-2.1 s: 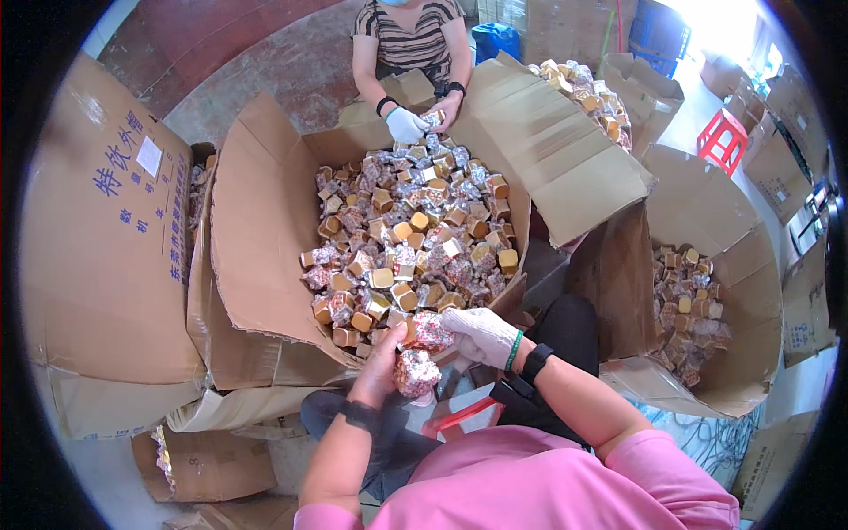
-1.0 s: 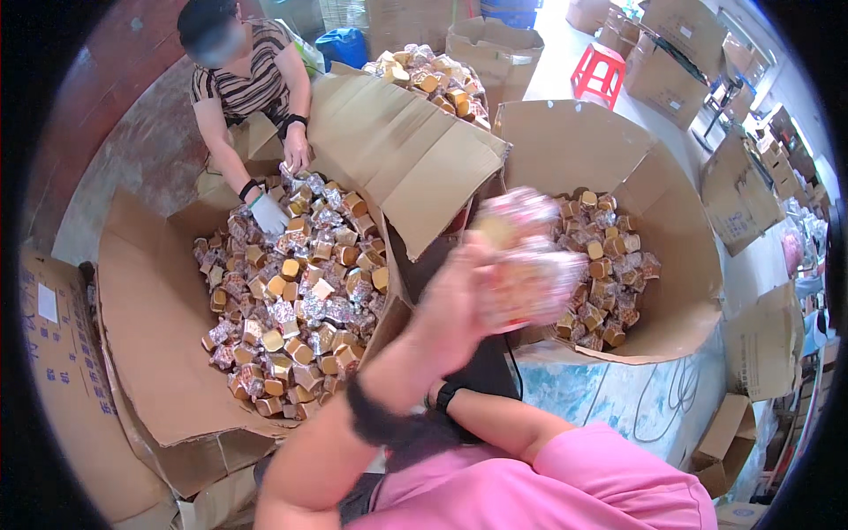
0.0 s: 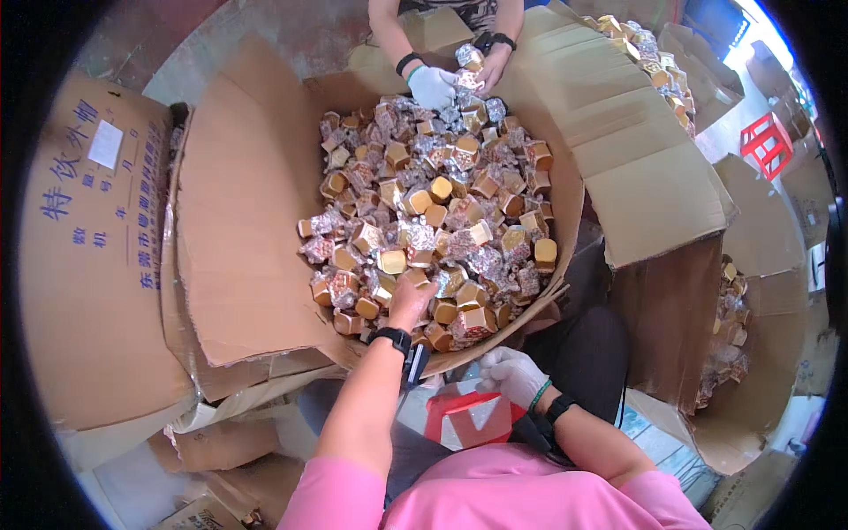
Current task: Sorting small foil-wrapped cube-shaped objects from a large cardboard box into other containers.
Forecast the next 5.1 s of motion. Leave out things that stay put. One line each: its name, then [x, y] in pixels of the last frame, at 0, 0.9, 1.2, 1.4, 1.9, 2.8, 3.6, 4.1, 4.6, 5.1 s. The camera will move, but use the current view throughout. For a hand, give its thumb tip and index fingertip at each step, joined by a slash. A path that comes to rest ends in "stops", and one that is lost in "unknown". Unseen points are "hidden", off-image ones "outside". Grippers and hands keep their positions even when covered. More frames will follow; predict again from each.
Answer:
bunch of foil-wrapped gold house-shaped pieces: hidden [399, 311] [415, 312] [426, 312] [450, 314] [421, 361] [442, 380] [443, 385] [445, 389] [403, 356]
left hand: [434, 283]/[412, 279] [379, 293]/[389, 289] [454, 307]/[463, 297] [485, 321]/[491, 311] [447, 333]/[442, 311] [398, 337]/[422, 331] [453, 389]/[431, 335] [451, 394]/[437, 360] [453, 405]/[444, 364] [387, 336]/[400, 334]
right hand: [490, 371]/[492, 365] [486, 371]/[485, 368] [486, 371]/[484, 367] [479, 371]/[479, 370] [476, 366]/[479, 371] [492, 349]/[489, 355] [473, 370]/[480, 381] [473, 372]/[483, 390] [477, 374]/[486, 393] [491, 367]/[487, 359]

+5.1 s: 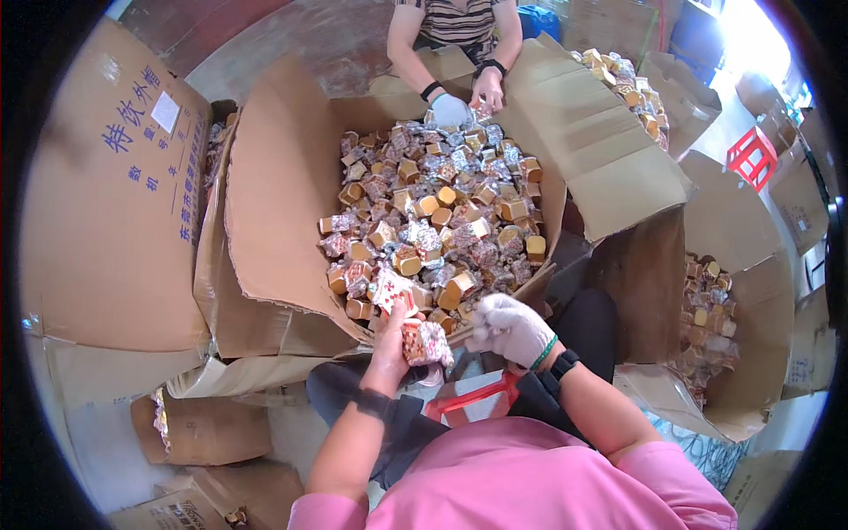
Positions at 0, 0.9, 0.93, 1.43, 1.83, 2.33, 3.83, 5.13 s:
bunch of foil-wrapped gold house-shaped pieces: [412, 322] [410, 318] [411, 319] [436, 291] [748, 329] hidden hidden hidden
left hand: [399, 301]/[410, 304] [390, 299]/[405, 298] [390, 300]/[409, 297] [432, 262]/[450, 266] [689, 323]/[666, 305] [387, 300]/[387, 304] [431, 303]/[407, 305] [475, 288]/[465, 265]
right hand: [490, 318]/[487, 312] [458, 317]/[458, 337] [459, 315]/[460, 334] [481, 349]/[481, 350] [485, 350]/[478, 344] [496, 349]/[499, 354] [483, 352]/[480, 357] [481, 350]/[481, 357]

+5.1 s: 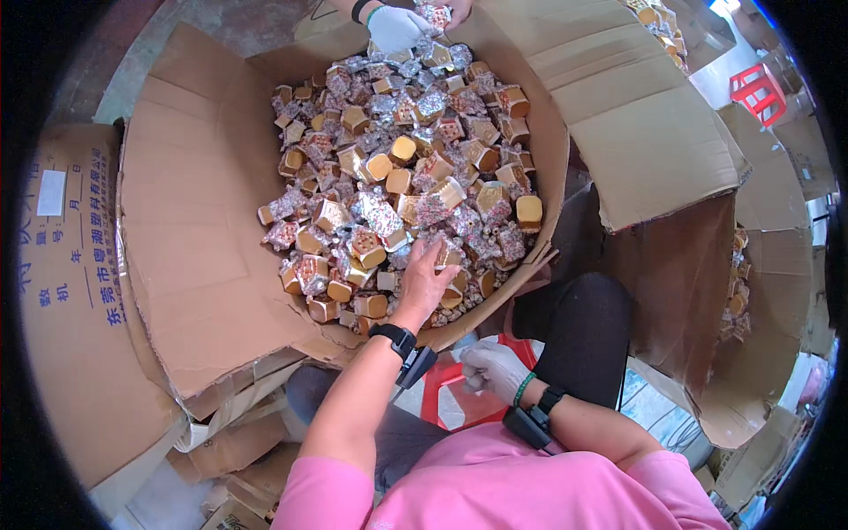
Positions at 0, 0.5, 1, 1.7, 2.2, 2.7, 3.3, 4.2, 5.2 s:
bunch of foil-wrapped gold house-shaped pieces: hidden hidden [446, 248] [438, 245] [432, 267] [406, 358] [407, 403] [361, 347] [367, 336]
left hand: [455, 272]/[439, 242] [461, 301]/[465, 250] [460, 296]/[470, 258] [438, 281]/[451, 253] [430, 291]/[415, 238] [415, 392]/[374, 326] [399, 426]/[390, 361] [322, 376]/[333, 324] [323, 354]/[348, 311]
right hand: [468, 355]/[469, 363] [469, 354]/[467, 363] [464, 359]/[461, 366] [464, 359]/[464, 368] [464, 359]/[467, 369] [476, 350]/[485, 371] [435, 387]/[441, 408] [450, 337]/[434, 327] [431, 289]/[427, 292]

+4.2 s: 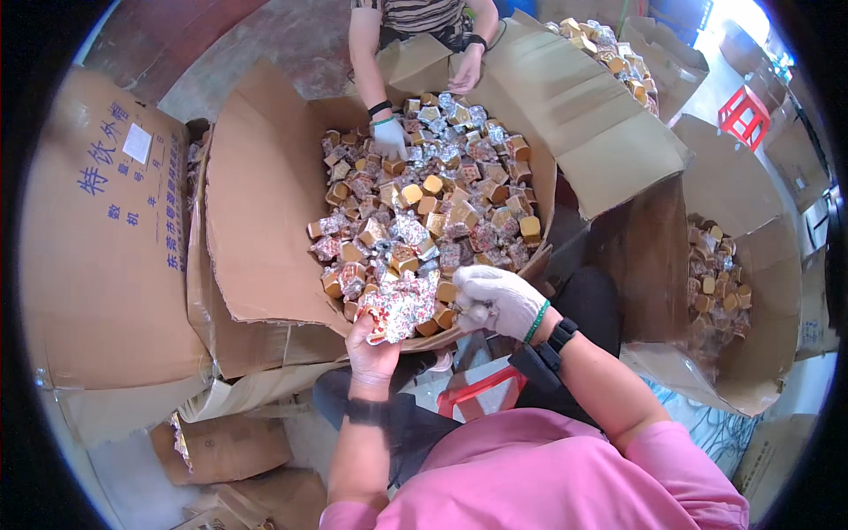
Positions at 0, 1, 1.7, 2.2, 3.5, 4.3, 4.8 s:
bunch of foil-wrapped gold house-shaped pieces: [399, 303] [404, 297] [497, 255] hidden hidden hidden hidden
foil-wrapped gold house-shaped piece: hidden hidden hidden hidden hidden [354, 258] [375, 272]
left hand: [365, 318]/[377, 288] [368, 305]/[390, 280] [469, 248]/[484, 236] [568, 276]/[570, 273] [147, 49]/[175, 59] [369, 277]/[348, 269] [352, 264]/[360, 263]
right hand: [469, 287]/[457, 283] [455, 254]/[452, 263] [480, 327]/[471, 308] [486, 331]/[478, 311] [485, 320]/[476, 307] stops

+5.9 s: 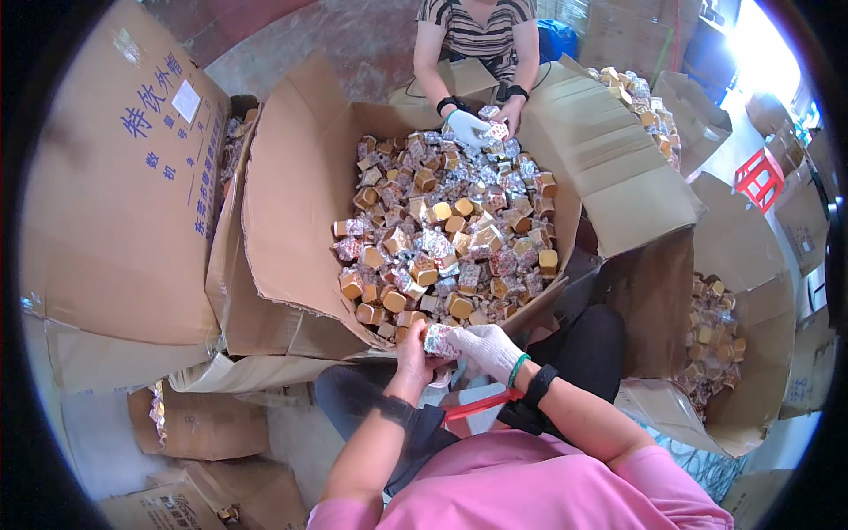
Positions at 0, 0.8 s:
foil-wrapped gold house-shaped piece: [439, 342] [448, 307]
left hand: [422, 320]/[437, 322] [432, 294]/[446, 295]
right hand: [452, 333]/[457, 352] [486, 285]/[484, 297]

